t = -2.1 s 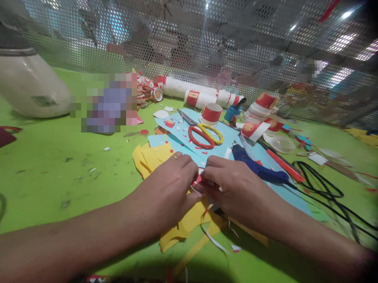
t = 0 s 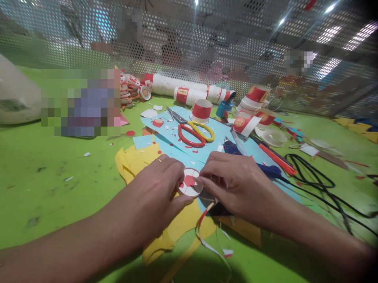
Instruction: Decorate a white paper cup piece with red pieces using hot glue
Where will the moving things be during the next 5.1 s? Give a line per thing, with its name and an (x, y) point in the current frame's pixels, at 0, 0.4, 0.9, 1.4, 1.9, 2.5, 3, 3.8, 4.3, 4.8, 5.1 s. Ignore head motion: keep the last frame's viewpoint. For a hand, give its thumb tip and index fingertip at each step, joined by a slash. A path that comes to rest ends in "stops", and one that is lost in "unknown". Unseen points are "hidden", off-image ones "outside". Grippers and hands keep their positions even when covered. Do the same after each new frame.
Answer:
left hand: (189, 192)/(178, 193) (187, 192)/(185, 181) (186, 191)/(185, 183) (189, 192)/(182, 185) (188, 191)/(184, 182) (188, 191)/(186, 176) (189, 191)/(187, 175) (183, 191)/(186, 171) (190, 193)/(192, 185) (190, 195)/(192, 182) (155, 143)/(159, 148)
right hand: (199, 178)/(204, 188) (202, 183)/(195, 194) (195, 189)/(183, 193) (196, 190)/(188, 197) (207, 180)/(196, 186) (211, 202)/(192, 200) (205, 205)/(194, 204) (221, 151)/(219, 159) (222, 144)/(222, 156) (223, 151)/(219, 159) (226, 146)/(222, 155)

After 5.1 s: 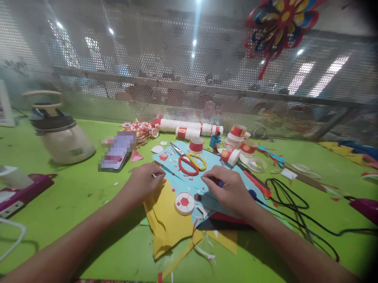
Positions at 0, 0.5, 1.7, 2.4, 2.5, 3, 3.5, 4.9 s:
small red paper piece: hidden hidden (179, 203) (188, 200) (187, 200) (187, 195) (187, 194) (173, 187)
blue hot glue gun: (223, 184) (223, 184) (223, 184) (223, 184) (223, 184) (223, 184) (223, 184) (227, 176)
left hand: (162, 174)/(165, 177) (169, 174)/(167, 183) (178, 193)/(180, 199) (185, 202)/(192, 199) (186, 199)/(190, 199) (186, 196)/(189, 198) (184, 194)/(187, 200) (175, 181)/(174, 188)
right hand: (205, 177)/(203, 182) (203, 179)/(200, 184) (201, 185)/(200, 191) (188, 193)/(189, 200) (188, 193)/(190, 199) (185, 196)/(189, 204) (188, 195)/(186, 200) (232, 186)/(225, 192)

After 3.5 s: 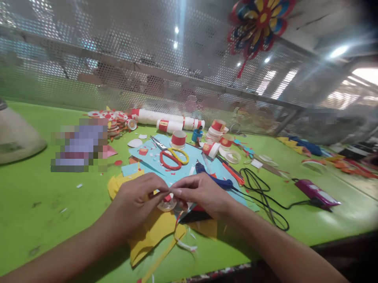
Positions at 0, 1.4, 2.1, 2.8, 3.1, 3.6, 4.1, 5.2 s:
small red paper piece: (169, 190) (155, 184) hidden hidden hidden hidden hidden hidden
blue hot glue gun: (211, 178) (210, 169) (193, 185) (190, 188) stops
left hand: (167, 190)/(170, 196) (157, 177)/(155, 185) (157, 183)/(158, 189) stops
right hand: (171, 191)/(168, 196) (215, 178)/(208, 184) (197, 193)/(196, 205) (193, 195)/(198, 207) (193, 195)/(199, 207) stops

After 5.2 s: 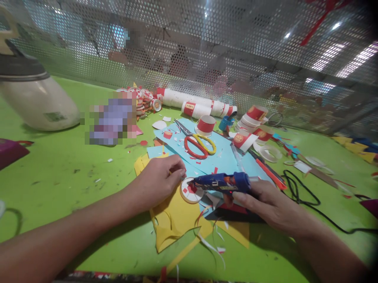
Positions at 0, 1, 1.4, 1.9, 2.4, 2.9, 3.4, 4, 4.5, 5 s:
small red paper piece: hidden (185, 168) (187, 166) (193, 174) (195, 180) (195, 181) (194, 179) (198, 179) (194, 185) (189, 180)
blue hot glue gun: (226, 184) (235, 167) (232, 167) (238, 168) stops
left hand: (185, 170)/(184, 178) (186, 168)/(187, 174) (187, 167)/(187, 173) (196, 174)/(194, 181) (197, 178)/(195, 186) (197, 179)/(194, 188) (195, 178)/(192, 188) (188, 169)/(189, 171) (186, 204)/(191, 179) (187, 199)/(186, 185)
right hand: (229, 195)/(235, 208) (241, 174)/(236, 163) (239, 174)/(234, 165) (209, 181)/(206, 188) (197, 181)/(201, 187) (195, 181)/(201, 189) (194, 178)/(197, 186) (196, 177)/(202, 187) (196, 184)/(197, 189) (194, 181)/(195, 190)

